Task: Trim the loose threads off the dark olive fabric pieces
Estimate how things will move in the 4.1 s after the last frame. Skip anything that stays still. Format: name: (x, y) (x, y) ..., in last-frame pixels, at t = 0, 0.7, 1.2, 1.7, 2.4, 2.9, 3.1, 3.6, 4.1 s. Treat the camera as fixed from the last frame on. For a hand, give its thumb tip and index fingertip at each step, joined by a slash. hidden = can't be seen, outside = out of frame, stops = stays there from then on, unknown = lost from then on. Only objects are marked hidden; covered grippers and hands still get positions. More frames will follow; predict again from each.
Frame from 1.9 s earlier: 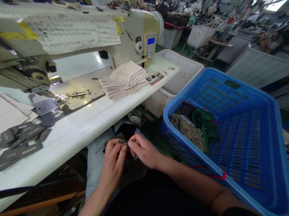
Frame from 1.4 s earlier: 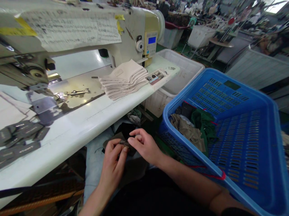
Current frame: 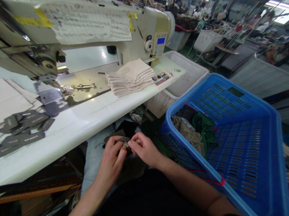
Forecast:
small thread snips: hidden (137, 133) (133, 140) (136, 130) (136, 134) (137, 136) (133, 139) (139, 134) hidden
left hand: (126, 145)/(129, 148) (125, 147)/(130, 148) (125, 146)/(128, 155) (126, 142)/(128, 146) (128, 144)/(130, 147) (128, 145)/(130, 148) (128, 146)/(131, 149) (125, 144)/(127, 155) (127, 144)/(125, 151)
right hand: (127, 143)/(131, 144) (130, 136)/(131, 140) (126, 142)/(126, 144) (133, 134)/(133, 134) (129, 140)/(132, 143) (128, 140)/(133, 137) (126, 139)/(129, 141) (129, 137)/(131, 141) (130, 142)/(129, 143)

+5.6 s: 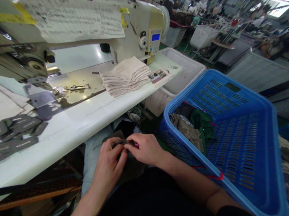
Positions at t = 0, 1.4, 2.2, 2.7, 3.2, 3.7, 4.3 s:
olive fabric piece: (121, 143) (121, 138) (123, 137) (122, 137) (118, 139) (124, 128) (125, 130)
small thread snips: (132, 143) hidden (136, 142) (137, 136) (136, 140) (140, 130) (147, 131)
left hand: (125, 148)/(128, 151) (125, 145)/(124, 150) (126, 146)/(127, 148) (124, 145)/(127, 146) (124, 145)/(121, 150) (125, 144)/(124, 147) (120, 144)/(120, 147)
right hand: (125, 145)/(127, 144) (127, 143)/(127, 146) (127, 142)/(131, 142) (128, 135)/(130, 138) (127, 140)/(130, 142) (131, 132)/(137, 138) (146, 134)/(141, 133)

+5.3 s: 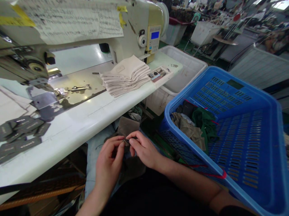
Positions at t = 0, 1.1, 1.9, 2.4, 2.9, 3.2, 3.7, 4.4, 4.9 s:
olive fabric piece: (128, 128) (129, 128) (127, 128) (128, 130) (123, 132) (128, 131) (128, 131) (125, 133) (125, 132)
small thread snips: hidden hidden hidden (141, 133) (136, 143) (139, 132) (131, 152) hidden hidden
left hand: (124, 144)/(127, 145) (124, 143)/(126, 146) (126, 147)/(129, 146) (126, 146)/(128, 147) (130, 147)/(130, 151) (130, 144)/(128, 149) (129, 146)/(124, 154) (125, 145)/(126, 149) (126, 146)/(127, 149)
right hand: (130, 140)/(127, 140) (129, 141)/(128, 140) (128, 143)/(133, 142) (128, 139)/(136, 128) (127, 142)/(129, 141) (131, 135)/(135, 140) (128, 150)/(121, 145) (129, 143)/(126, 143) (127, 143)/(131, 144)

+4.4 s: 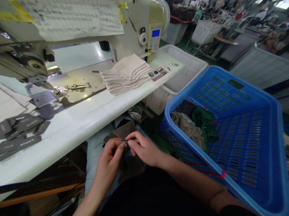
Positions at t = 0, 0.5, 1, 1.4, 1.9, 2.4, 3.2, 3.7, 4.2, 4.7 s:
olive fabric piece: (125, 131) (125, 131) (124, 131) (126, 134) (141, 125) (195, 120) hidden hidden hidden hidden
small thread snips: hidden hidden (130, 140) (134, 143) (153, 128) (206, 122) (136, 132) (139, 138) (143, 133) (145, 129)
small dark olive label: hidden hidden hidden hidden hidden (135, 142) (129, 139) (131, 134) (131, 134) (128, 135)
right hand: (128, 142)/(126, 141) (127, 142)/(130, 142) (127, 140)/(130, 140) (128, 145)/(128, 145) (147, 128)/(149, 129) (199, 120)/(199, 119) (131, 134)/(134, 142) (133, 137)/(130, 131) (134, 135)/(131, 130) (137, 130)/(141, 133)

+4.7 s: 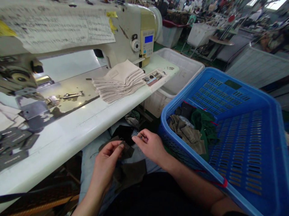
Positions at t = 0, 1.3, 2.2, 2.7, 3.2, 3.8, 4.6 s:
small thread snips: (142, 137) (147, 134) (154, 133) (143, 137) (138, 143) (143, 137) (146, 137)
small dark olive label: (124, 145) (129, 146) (126, 142) (130, 144) (130, 148) (131, 145) (132, 144)
left hand: (125, 144)/(123, 144) (135, 147)/(129, 147) (128, 143)/(126, 141) (130, 143)/(129, 140) (134, 150)/(132, 150) (124, 141)/(126, 144) (133, 145)/(132, 146)
right hand: (133, 138)/(137, 141) (140, 134)/(140, 136) (147, 134)/(149, 139) (133, 141)/(135, 145) (136, 141)/(134, 143) (133, 143)/(137, 146) (134, 140)/(138, 145)

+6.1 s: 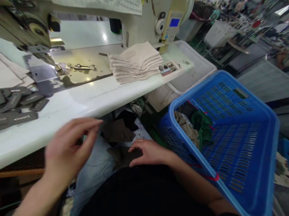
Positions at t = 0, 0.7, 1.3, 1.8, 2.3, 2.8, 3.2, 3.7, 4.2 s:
olive fabric piece: (124, 157) (130, 152) (128, 135) (127, 146) (134, 141) (134, 140) stops
small thread snips: hidden (150, 139) (148, 126) (144, 130) (146, 127) (144, 131) (143, 131) (141, 134) (141, 134)
left hand: (99, 132)/(99, 126) (135, 160)/(135, 148) (133, 132)/(131, 133) (133, 132)/(131, 137) (138, 139)/(134, 142) (135, 136)/(133, 144) stops
right hand: (129, 165)/(128, 154) (140, 140)/(138, 140) (136, 131)/(139, 123) (131, 139)/(131, 133) (135, 133)/(135, 132) (133, 143)/(133, 132) (133, 139)/(131, 132) (133, 143)/(129, 134) (136, 139)/(130, 133)

